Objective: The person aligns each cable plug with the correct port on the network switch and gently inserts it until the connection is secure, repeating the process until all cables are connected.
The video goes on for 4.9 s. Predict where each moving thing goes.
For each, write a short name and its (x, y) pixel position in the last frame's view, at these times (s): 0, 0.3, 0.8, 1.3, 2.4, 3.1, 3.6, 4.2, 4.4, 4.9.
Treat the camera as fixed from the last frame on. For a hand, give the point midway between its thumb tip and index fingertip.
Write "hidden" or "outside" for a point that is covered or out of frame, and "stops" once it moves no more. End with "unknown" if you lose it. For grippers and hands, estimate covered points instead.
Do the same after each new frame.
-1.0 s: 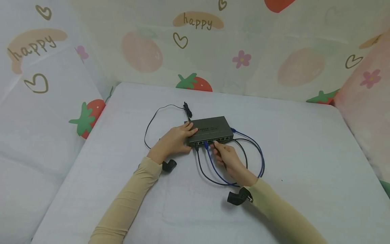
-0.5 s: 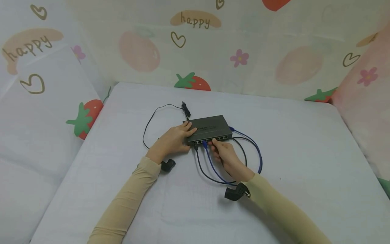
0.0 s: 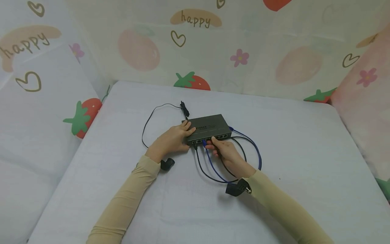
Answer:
bunch of black and blue Ethernet cables: (236, 164) (236, 164) (236, 164) (236, 164) (238, 165) (242, 166) (256, 166) (266, 166) stops
left hand: (190, 136) (190, 136) (190, 135) (190, 135) (191, 135) (191, 135) (194, 135) (198, 140) stops
right hand: (206, 139) (206, 139) (208, 140) (208, 141) (234, 143) (246, 143) (266, 149) (280, 149) stops

